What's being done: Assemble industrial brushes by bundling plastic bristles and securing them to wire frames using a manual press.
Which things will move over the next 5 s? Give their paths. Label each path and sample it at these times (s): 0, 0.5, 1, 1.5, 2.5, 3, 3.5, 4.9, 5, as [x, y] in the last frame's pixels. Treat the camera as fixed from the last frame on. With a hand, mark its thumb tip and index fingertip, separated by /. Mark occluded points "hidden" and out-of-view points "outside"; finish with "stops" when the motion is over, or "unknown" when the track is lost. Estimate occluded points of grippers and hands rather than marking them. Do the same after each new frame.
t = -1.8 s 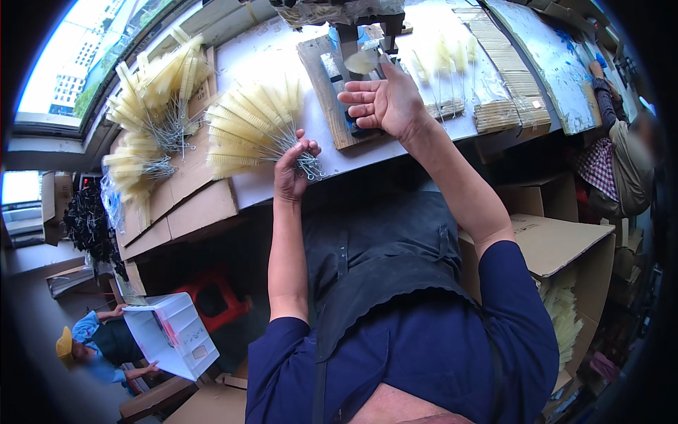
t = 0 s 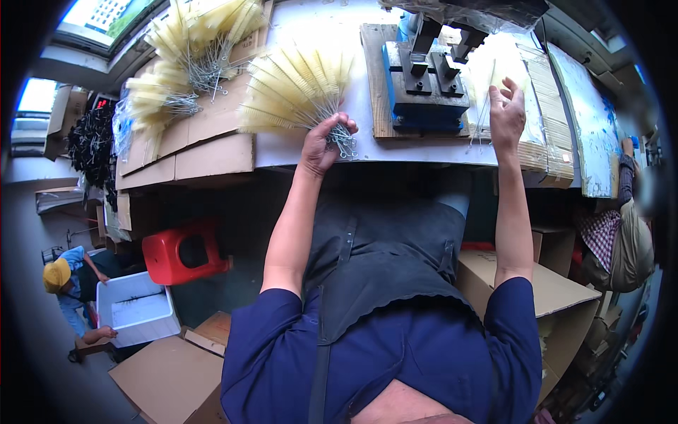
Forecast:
bunch of yellow wire-handled brushes: [300, 93] [310, 88] [306, 90] [304, 90] [305, 87] [302, 88] [304, 85] [313, 89] [312, 88]
yellow wire-handled brush: hidden [367, 80] [433, 104] [428, 99] [424, 106] [458, 111] [469, 114] hidden hidden
left hand: [337, 116]/[344, 104] [362, 124]/[365, 122] [340, 118]/[348, 105] [338, 119]/[346, 106] [336, 118]/[345, 106] [334, 120]/[344, 107] [330, 115]/[341, 113] [353, 140]/[365, 108] [351, 139]/[363, 110]
right hand: [496, 86]/[509, 82] [357, 88]/[368, 81] [434, 101]/[415, 103] [435, 76]/[411, 91] [425, 89]/[414, 113] [463, 90]/[450, 108] [471, 93]/[461, 111] [363, 76]/[362, 80] [369, 73]/[363, 77]

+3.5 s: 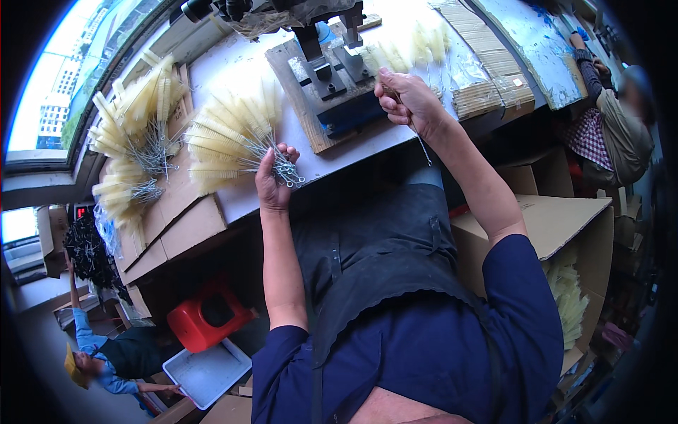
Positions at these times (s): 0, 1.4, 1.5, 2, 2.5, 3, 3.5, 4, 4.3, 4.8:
bunch of yellow wire-handled brushes: [235, 135] [242, 136] [241, 136] [242, 136] [241, 134] [242, 133] [243, 133] [245, 132] [246, 133] [250, 132]
yellow wire-handled brush: hidden [279, 106] [282, 103] [347, 108] [318, 65] [323, 107] [375, 92] [381, 85] [416, 56] hidden
left hand: [270, 151]/[279, 145] [294, 167]/[295, 132] [293, 166]/[295, 134] [286, 159]/[289, 134] [284, 158]/[286, 134] [286, 158]/[288, 133] [284, 159]/[286, 135] [281, 157]/[286, 138] [282, 155]/[286, 136] [295, 168]/[298, 136]
right hand: [384, 69]/[382, 91] [275, 106]/[278, 109] [276, 102]/[275, 108] [340, 84]/[334, 105] [344, 62]/[321, 91] [319, 91]/[316, 109] [370, 70]/[367, 89] [375, 64]/[373, 81] [411, 45]/[414, 52] [281, 125]/[295, 118]

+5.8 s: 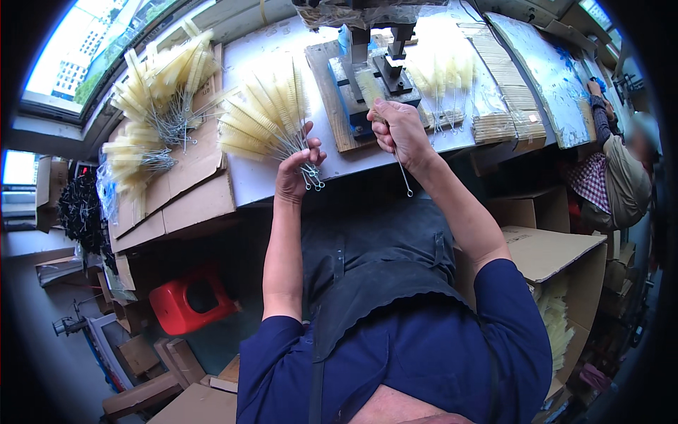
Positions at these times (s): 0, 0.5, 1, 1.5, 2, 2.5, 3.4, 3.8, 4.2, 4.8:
yellow wire-handled brush: [377, 108] [370, 94] [374, 102] [408, 104] [417, 96] [439, 83] hidden hidden hidden hidden
yellow wire-handled brush: hidden hidden hidden hidden hidden hidden [332, 86] [372, 112] [370, 100] [355, 112]
left hand: [308, 154]/[312, 127] [306, 154]/[310, 126] [306, 154]/[309, 126] [306, 152]/[309, 126] [305, 153]/[309, 126] [304, 150]/[306, 132] [289, 162]/[296, 152] [305, 152]/[308, 141] stops
right hand: [379, 100]/[374, 118] [393, 70]/[364, 95] [367, 89]/[363, 104] [403, 94]/[401, 114] [408, 81]/[407, 98] [435, 73]/[432, 84] [323, 93]/[320, 96] [373, 95]/[359, 113] [370, 76]/[353, 96] [355, 95]/[349, 111]

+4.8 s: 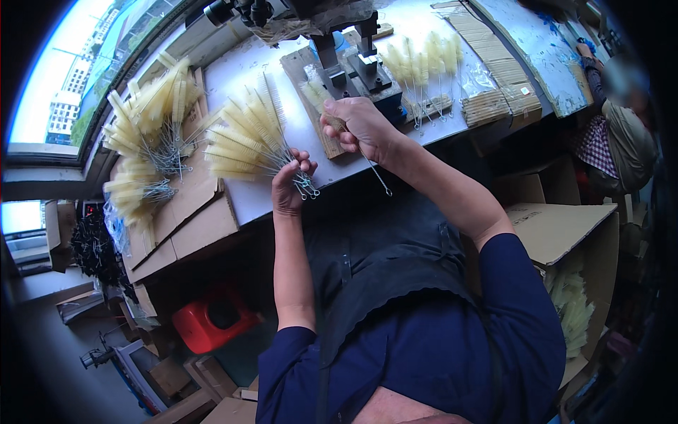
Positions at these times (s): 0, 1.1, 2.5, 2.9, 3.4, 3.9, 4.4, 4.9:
yellow wire-handled brush: [334, 119] [391, 85] hidden hidden hidden hidden hidden hidden
yellow wire-handled brush: hidden hidden [361, 106] [352, 115] [332, 67] [329, 112] [387, 96] [392, 89]
left hand: [294, 165]/[296, 153] [280, 161]/[286, 146] [298, 162]/[302, 148] [299, 159]/[303, 146] [298, 159]/[303, 147] [297, 159]/[301, 147] stops
right hand: [330, 101]/[328, 119] [388, 70]/[386, 87] [369, 81]/[356, 86] [342, 100]/[335, 108] [348, 71]/[333, 92] [322, 97]/[321, 111] [382, 83]/[380, 99] [386, 76]/[388, 90]

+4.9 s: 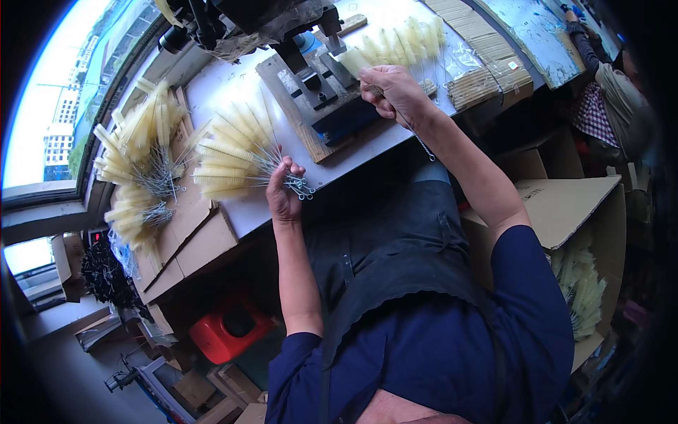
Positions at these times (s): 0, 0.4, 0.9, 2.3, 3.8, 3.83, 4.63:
bunch of yellow wire-handled brushes: [239, 155] [244, 156] [271, 147] [233, 159] [238, 160] [238, 159] [253, 167]
yellow wire-handled brush: [373, 83] [422, 50] hidden hidden hidden hidden hidden
yellow wire-handled brush: hidden hidden [312, 117] [320, 71] [372, 89] [374, 88] hidden
left hand: [283, 167]/[284, 152] [287, 166]/[285, 157] [333, 182]/[329, 168] [290, 162]/[284, 156] [286, 161]/[280, 152] [287, 161]/[280, 152] [319, 173]/[310, 161]
right hand: [365, 70]/[369, 84] [405, 45]/[413, 40] [304, 129]/[311, 124] [336, 70]/[321, 98] [363, 73]/[366, 95] [365, 74]/[368, 95] [309, 134]/[314, 133]

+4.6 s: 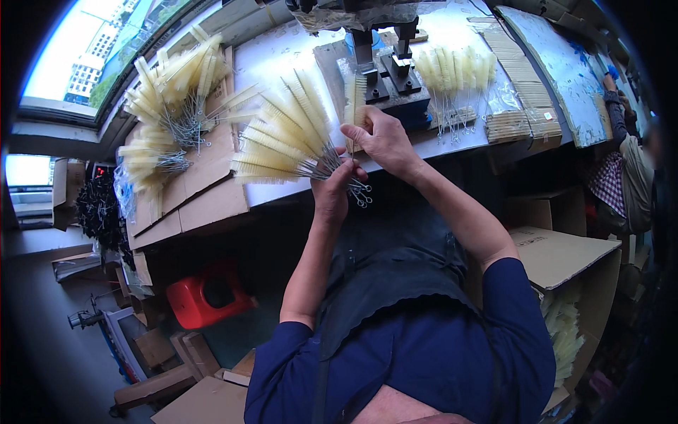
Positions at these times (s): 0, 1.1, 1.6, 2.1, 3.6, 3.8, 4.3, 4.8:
bunch of yellow wire-handled brushes: [288, 140] [272, 140] [273, 144] [271, 142] [309, 130] [312, 126] [268, 131] [253, 136]
yellow wire-handled brush: [354, 117] [366, 69] [374, 105] [416, 97] hidden hidden hidden hidden
yellow wire-handled brush: hidden hidden hidden hidden [349, 116] [359, 119] [361, 159] [392, 113]
left hand: [351, 164]/[344, 151] [326, 151]/[318, 144] [325, 152]/[318, 145] [324, 152]/[317, 145] [355, 157]/[354, 158] [358, 157]/[355, 158] [323, 142]/[322, 137] [318, 142]/[312, 136]
right hand: [353, 124]/[357, 125] [393, 70]/[367, 97] [373, 93]/[363, 115] [414, 81]/[409, 103] [336, 129]/[346, 122] [344, 132]/[351, 122] [361, 168]/[369, 177] [389, 101]/[388, 120]

